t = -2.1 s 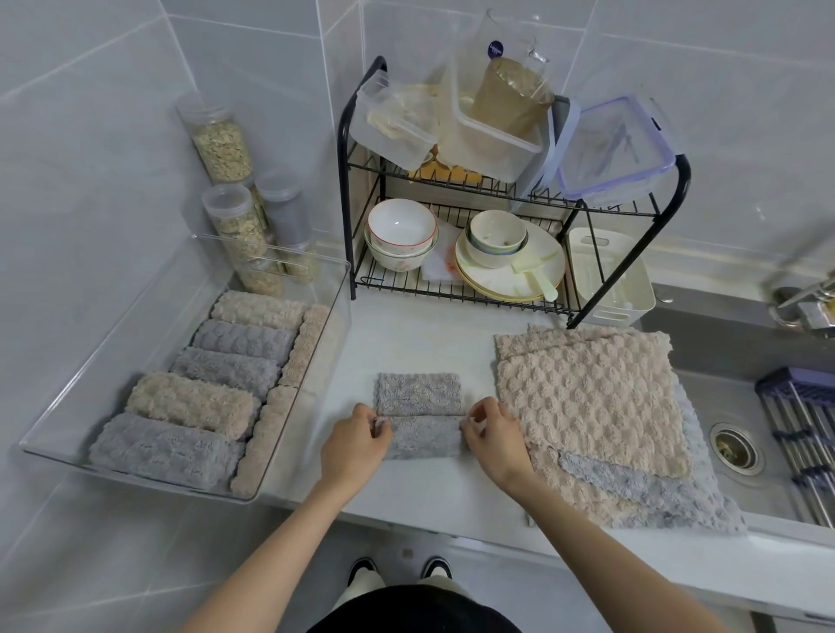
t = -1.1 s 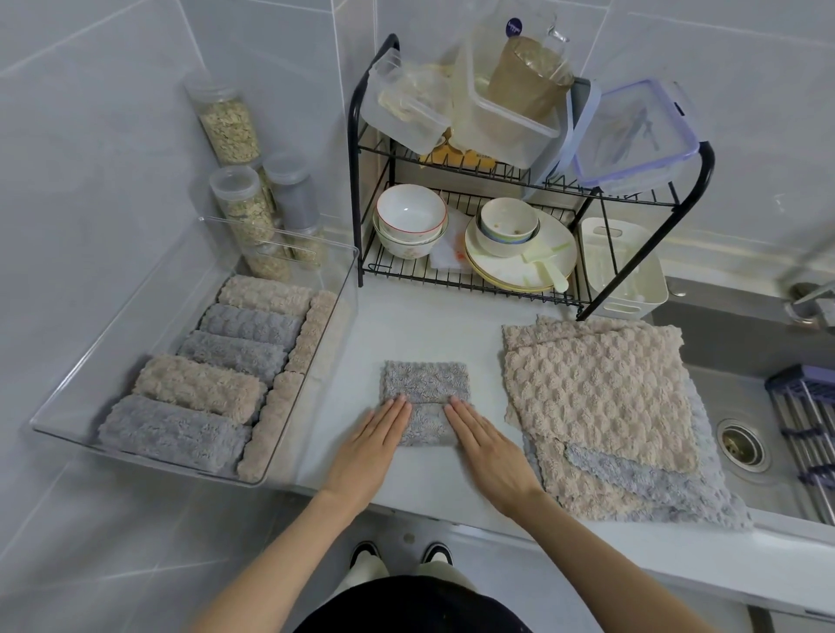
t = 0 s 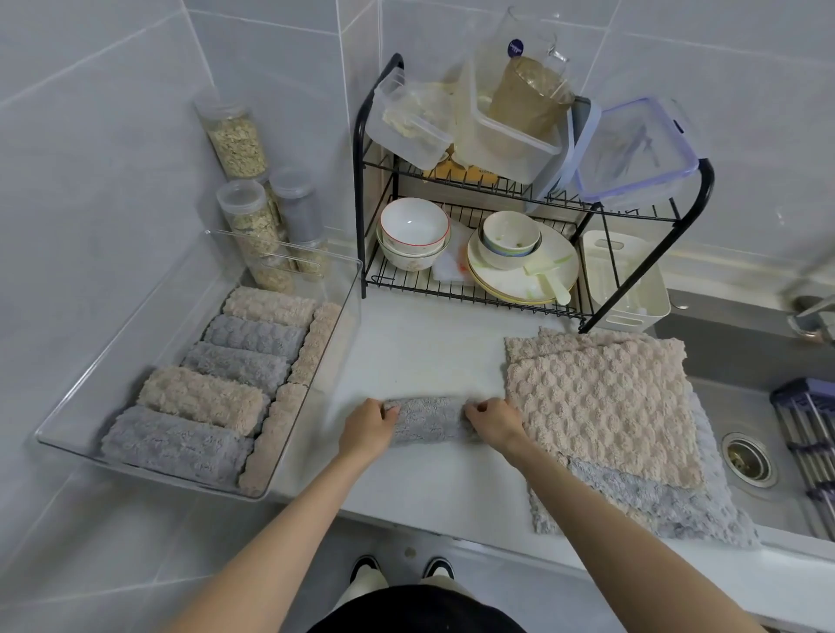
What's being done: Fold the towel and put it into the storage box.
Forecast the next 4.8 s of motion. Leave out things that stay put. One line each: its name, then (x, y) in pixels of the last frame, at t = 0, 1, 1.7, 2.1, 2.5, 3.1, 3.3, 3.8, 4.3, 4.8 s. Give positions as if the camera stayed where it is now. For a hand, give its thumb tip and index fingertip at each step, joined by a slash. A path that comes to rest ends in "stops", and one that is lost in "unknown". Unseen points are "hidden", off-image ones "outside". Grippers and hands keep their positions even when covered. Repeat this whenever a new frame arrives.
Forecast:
gray textured towel: (431, 419) (347, 327) (227, 355) (229, 358) (221, 363) (231, 362) stops
beige textured towel: (604, 407) (604, 407) (604, 407) (604, 407) (604, 407) (604, 407) (604, 407) (604, 407) (584, 396) (583, 392)
left hand: (394, 405)/(381, 420) (303, 286)/(304, 292) (174, 343)/(196, 321) (169, 382)/(192, 350) (208, 363)/(219, 334) (197, 348)/(209, 316) (232, 306)/(245, 283) (427, 312)/(442, 299) (545, 445)/(547, 416) (535, 413)/(541, 406)
right hand: (470, 405)/(480, 426) (391, 309)/(395, 306) (263, 347)/(267, 341) (269, 349)/(263, 343) (234, 373)/(242, 366) (258, 337)/(254, 335) (308, 308)/(297, 306) (523, 365)/(513, 356) (625, 471)/(625, 443) (655, 443)/(645, 442)

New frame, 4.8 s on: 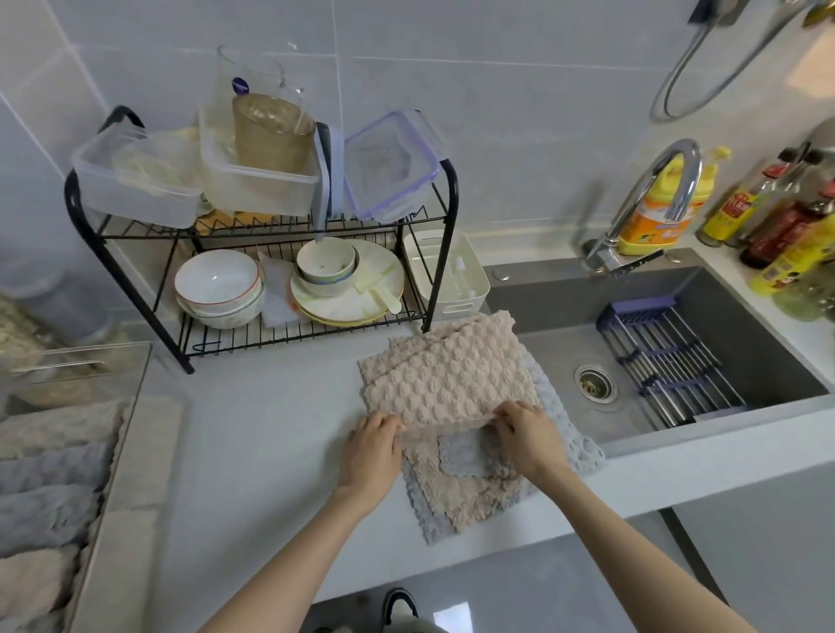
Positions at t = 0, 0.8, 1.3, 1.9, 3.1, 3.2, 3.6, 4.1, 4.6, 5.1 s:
beige textured towel: (451, 381) (343, 363) (279, 307) (325, 458) (331, 474) (333, 474) (335, 479) (333, 481) (332, 474) (313, 466)
left hand: (395, 428)/(401, 418) (208, 279)/(221, 284) (111, 282)/(133, 278) (218, 489)/(217, 508) (198, 475)/(193, 471) (220, 473)/(209, 455) (288, 487)/(275, 464) (254, 500)/(229, 469) (237, 504)/(257, 468) (237, 518)/(255, 503)
right hand: (501, 413)/(496, 414) (390, 280)/(390, 287) (339, 269)/(335, 282) (370, 448)/(384, 456) (353, 408)/(353, 400) (342, 416)/(338, 402) (298, 482)/(294, 452) (344, 458)/(337, 422) (348, 466)/(345, 458) (304, 445)/(296, 423)

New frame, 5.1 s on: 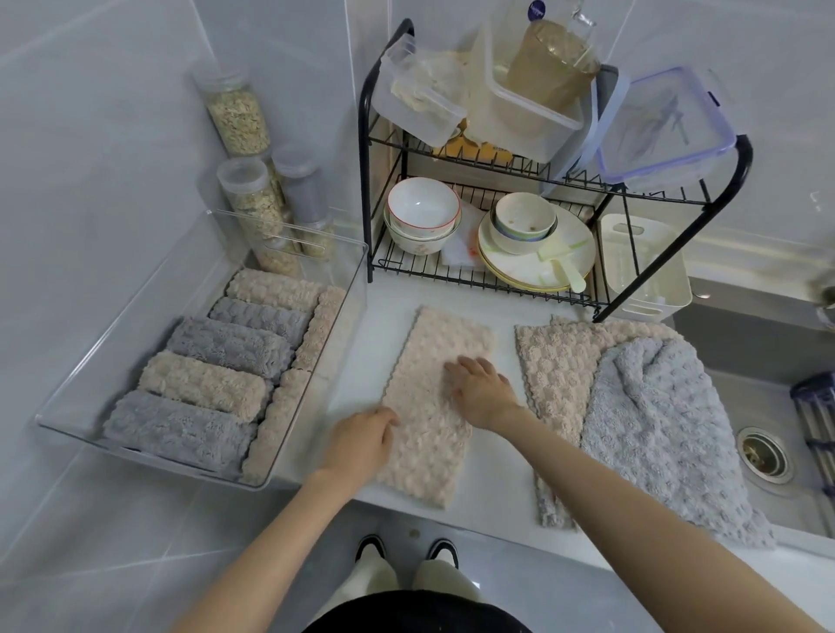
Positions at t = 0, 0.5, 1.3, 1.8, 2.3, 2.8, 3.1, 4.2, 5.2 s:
beige textured towel: (431, 403) (426, 399) (427, 399) (426, 385) stops
left hand: (386, 418)/(399, 413) (402, 437)/(413, 424) (435, 493)/(419, 464) (400, 431)/(387, 446) (391, 428)/(370, 446) (389, 420)/(371, 448) (390, 422)/(378, 433) (390, 424)/(390, 411) (398, 412)/(377, 430)
right hand: (454, 382)/(448, 360) (456, 422)/(444, 411) (476, 454)/(462, 444) (476, 425)/(478, 432) (472, 417)/(482, 414) (451, 463)/(424, 428) (473, 465)/(451, 423) (473, 427)/(468, 422) (426, 449)/(419, 413)

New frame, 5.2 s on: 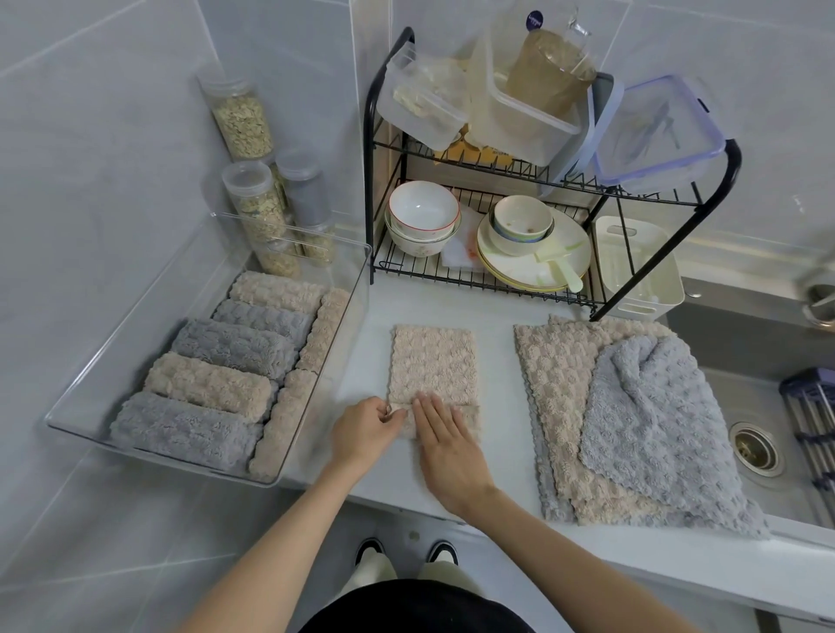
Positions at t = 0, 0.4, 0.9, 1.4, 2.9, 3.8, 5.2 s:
beige textured towel: (434, 381) (433, 383) (431, 381) (433, 383) (436, 385) (435, 393) (434, 340)
left hand: (402, 410)/(381, 428) (396, 401)/(379, 414) (401, 449)/(421, 419) (399, 419)/(410, 400) (399, 397)/(387, 394) (408, 408)/(411, 393) (396, 299)/(390, 296)
right hand: (430, 446)/(422, 412) (472, 435)/(473, 403) (476, 441)/(450, 405) (473, 431)/(453, 407) (472, 436)/(451, 401) (479, 406)/(466, 390) (473, 325)/(475, 328)

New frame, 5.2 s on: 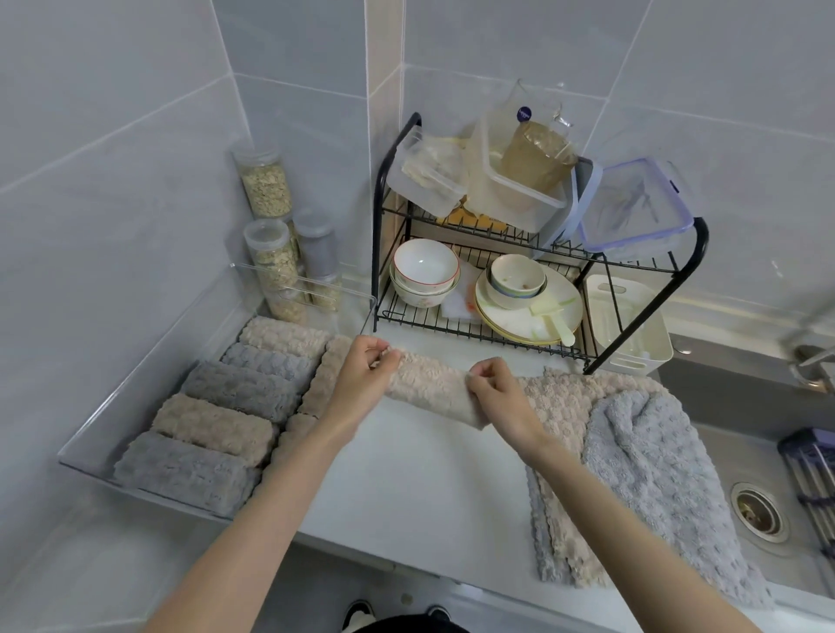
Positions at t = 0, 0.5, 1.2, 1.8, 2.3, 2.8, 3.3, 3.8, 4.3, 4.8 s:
beige textured towel: (432, 388) (306, 342) (291, 373) (282, 374) (284, 369) (251, 359) stops
gray textured towel: (665, 487) (665, 487) (665, 487) (665, 487) (665, 487) (665, 487) (665, 487) (634, 473) (630, 458) (659, 394)
left hand: (397, 349)/(391, 346) (242, 310)/(250, 304) (215, 334)/(240, 317) (240, 363)/(236, 332) (249, 359)/(243, 334) (316, 297)/(323, 278) (502, 356)/(514, 345) (591, 523)/(602, 490) (624, 465)/(621, 472) (663, 332)/(682, 338)
right hand: (468, 376)/(470, 379) (319, 325)/(320, 317) (285, 347)/(290, 343) (270, 380)/(271, 363) (279, 376)/(274, 360) (383, 312)/(373, 305) (586, 415)/(579, 404) (654, 548)/(636, 507) (683, 542)/(679, 515) (830, 498)/(819, 458)

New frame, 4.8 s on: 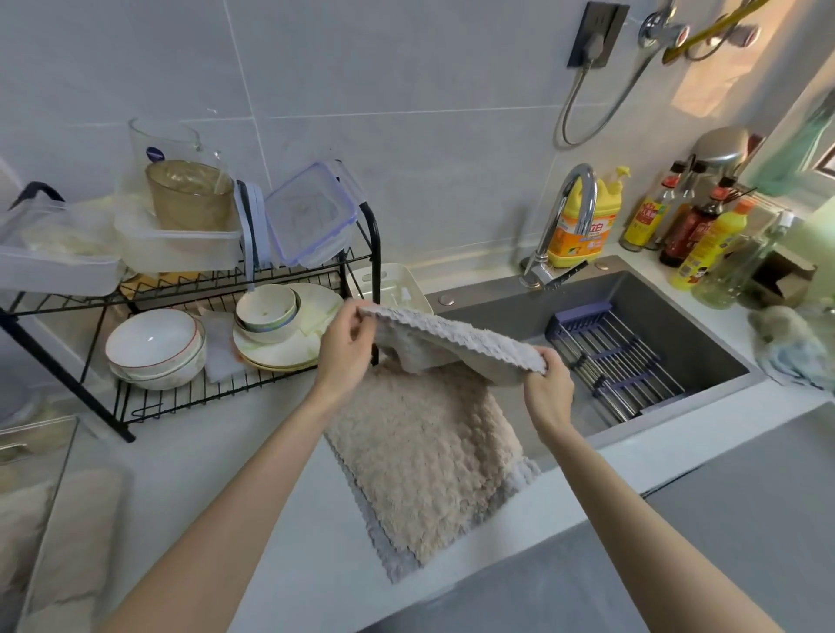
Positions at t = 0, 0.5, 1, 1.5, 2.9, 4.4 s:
gray textured towel: (450, 345) (348, 418) (302, 524) (294, 492) (306, 505) (330, 521)
left hand: (371, 315)/(384, 314) (216, 365)/(214, 381) (114, 525)/(118, 507) (103, 499)/(113, 459) outside/(150, 623) (212, 550)/(180, 523)
right hand: (538, 378)/(524, 352) (385, 367)/(386, 378) (313, 451)/(317, 451) (315, 403)/(293, 396) (374, 507)/(352, 511) (312, 491)/(318, 450)

